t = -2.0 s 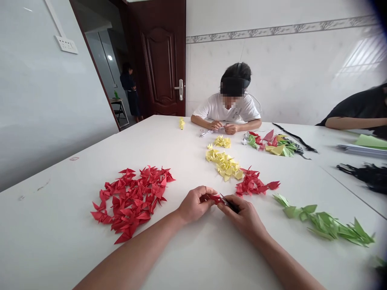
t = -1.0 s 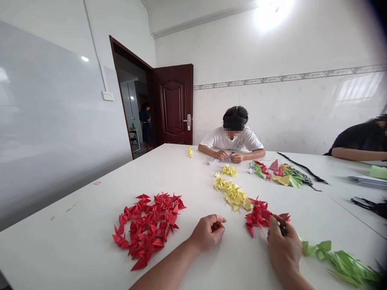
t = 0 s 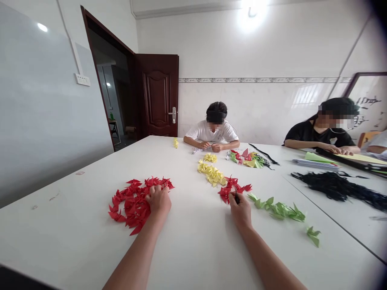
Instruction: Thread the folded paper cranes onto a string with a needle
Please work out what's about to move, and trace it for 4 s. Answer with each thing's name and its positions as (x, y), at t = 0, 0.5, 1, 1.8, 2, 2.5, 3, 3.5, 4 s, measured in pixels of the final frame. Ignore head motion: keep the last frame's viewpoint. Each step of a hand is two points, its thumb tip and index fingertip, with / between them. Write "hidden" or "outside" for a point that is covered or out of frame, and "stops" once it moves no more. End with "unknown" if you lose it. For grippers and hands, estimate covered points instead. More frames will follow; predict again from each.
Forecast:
black thread snips: (236, 197) (233, 197) (223, 202) (217, 205) (218, 205) (218, 205) (217, 205) (220, 205) (232, 199)
red paper crane: hidden (176, 183) (205, 199) (206, 200) (207, 201) (208, 202) (207, 201) (208, 201) (222, 193)
left hand: (165, 195)/(169, 190) (175, 185)/(178, 184) (204, 200)/(205, 199) (206, 201)/(208, 198) stops
right hand: (229, 194)/(229, 196) (226, 194)/(224, 197) (216, 199)/(215, 201) (211, 203)/(210, 208) (212, 203)/(210, 208) (213, 204)/(211, 209) (213, 204)/(214, 212) (212, 204)/(212, 204) (225, 196)/(226, 197)

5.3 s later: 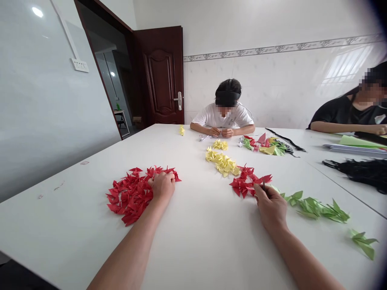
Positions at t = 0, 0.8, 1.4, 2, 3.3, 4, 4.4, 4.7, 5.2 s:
black thread snips: (265, 190) (258, 192) (252, 192) (224, 204) (225, 204) (248, 193) (267, 189) stops
red paper crane: (175, 175) (175, 175) (175, 174) (211, 196) (212, 197) (235, 187) hidden hidden hidden
left hand: (170, 179)/(173, 182) (172, 179)/(175, 181) (174, 174)/(178, 176) (212, 196)/(213, 192) (214, 198)/(215, 195) (217, 205)/(217, 200) (216, 207)/(218, 202) stops
right hand: (254, 185)/(253, 190) (248, 187)/(247, 191) (242, 188)/(242, 191) (218, 202)/(215, 206) (217, 204)/(215, 201) (239, 190)/(240, 191) (258, 187)/(259, 191) stops

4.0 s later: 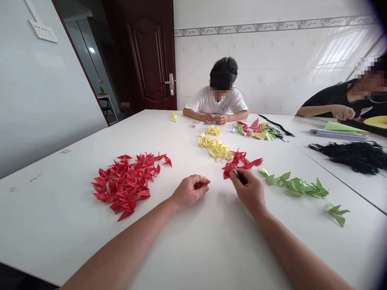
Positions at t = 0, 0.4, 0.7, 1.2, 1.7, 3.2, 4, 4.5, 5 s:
black thread snips: (240, 176) (258, 172) (257, 172) (257, 172) (260, 173) (226, 186) (218, 189) stops
red paper crane: (167, 161) (167, 161) (167, 161) (167, 161) (167, 161) (209, 180) (207, 182) stops
left hand: (209, 188)/(210, 184) (208, 191)/(210, 186) (208, 191)/(211, 188) (208, 191)/(211, 188) (208, 191)/(211, 188) (203, 178)/(206, 178) (205, 185)/(209, 182) stops
right hand: (231, 173)/(232, 175) (250, 170)/(250, 173) (249, 170)/(249, 174) (250, 170)/(249, 173) (251, 169)/(250, 174) (217, 184)/(216, 185) (212, 188)/(218, 197) stops

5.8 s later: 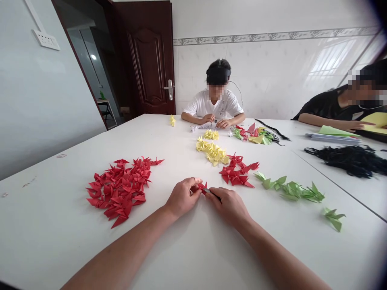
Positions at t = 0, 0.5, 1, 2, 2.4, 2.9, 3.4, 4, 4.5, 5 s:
black thread snips: (214, 195) (220, 190) (244, 179) (226, 187) (221, 189) (218, 195) (214, 194) (214, 195) (218, 195) (236, 181)
red paper crane: (203, 188) (206, 192) (229, 176) hidden hidden hidden hidden hidden hidden hidden
red paper crane: (157, 162) (157, 162) (162, 163) (172, 164) (201, 191) (200, 189) (201, 191) (201, 192) (201, 194) (223, 179)
left hand: (199, 189)/(202, 182) (200, 192)/(204, 180) (171, 170)/(168, 160) (176, 170)/(178, 164) (206, 196)/(205, 177) (199, 193)/(204, 171) (199, 195)/(207, 171) (200, 195)/(207, 171) (201, 195)/(205, 169) (187, 180)/(191, 167)
right hand: (209, 192)/(213, 202) (208, 190)/(210, 180) (235, 174)/(235, 177) (216, 185)/(216, 183) (212, 187)/(210, 185) (211, 193)/(209, 195) (210, 195)/(207, 193) (211, 195)/(206, 195) (208, 196)/(207, 189) (228, 179)/(229, 179)

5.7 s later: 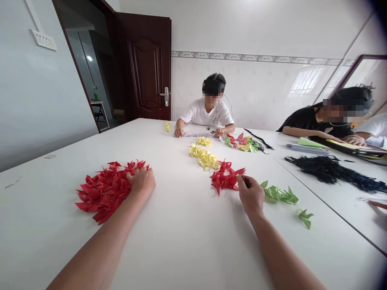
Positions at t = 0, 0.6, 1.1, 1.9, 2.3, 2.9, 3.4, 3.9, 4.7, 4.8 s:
black thread snips: (247, 182) (246, 182) (228, 186) (207, 199) (206, 199) (203, 198) (214, 197) (227, 185) (212, 194) (215, 193)
red paper crane: hidden (151, 171) (180, 182) (193, 195) (195, 197) (197, 198) (195, 194) (216, 183) hidden hidden
red paper crane: hidden hidden hidden hidden hidden hidden hidden hidden (182, 189) (188, 194)
left hand: (150, 179)/(152, 178) (150, 176)/(152, 174) (182, 186)/(184, 183) (191, 197)/(201, 181) (192, 198)/(203, 180) (194, 198)/(205, 182) (194, 198)/(198, 182) (172, 176)/(176, 170) (182, 188)/(188, 181) (190, 195)/(196, 186)
right hand: (239, 175)/(238, 179) (238, 177)/(237, 180) (220, 182)/(221, 179) (203, 198)/(200, 200) (203, 199)/(202, 198) (203, 200)/(205, 203) (202, 198)/(203, 191) (220, 184)/(220, 183) (212, 194)/(208, 189) (212, 193)/(210, 186)

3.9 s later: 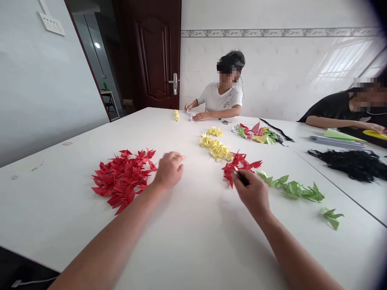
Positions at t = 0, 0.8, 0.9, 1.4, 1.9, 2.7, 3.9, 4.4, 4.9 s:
black thread snips: (241, 177) (224, 185) (227, 185) (219, 191) (217, 191) (227, 208) (227, 207) (227, 207) (222, 185)
red paper crane: hidden (192, 179) (199, 184) (200, 182) (202, 180) (206, 180) (207, 181) (207, 181) (202, 174)
left hand: (182, 165)/(186, 159) (193, 178)/(199, 171) (201, 186)/(207, 177) (202, 188)/(205, 167) (204, 183)/(204, 163) (206, 183)/(209, 164) (206, 183)/(212, 167) (206, 183)/(212, 168) (202, 179)/(203, 163)
right hand: (234, 176)/(234, 175) (224, 186)/(219, 180) (224, 185)/(222, 178) (213, 190)/(210, 186) (209, 189)/(206, 190) (210, 185)/(211, 192) (210, 185)/(212, 192) (210, 185)/(212, 191) (210, 185)/(214, 186)

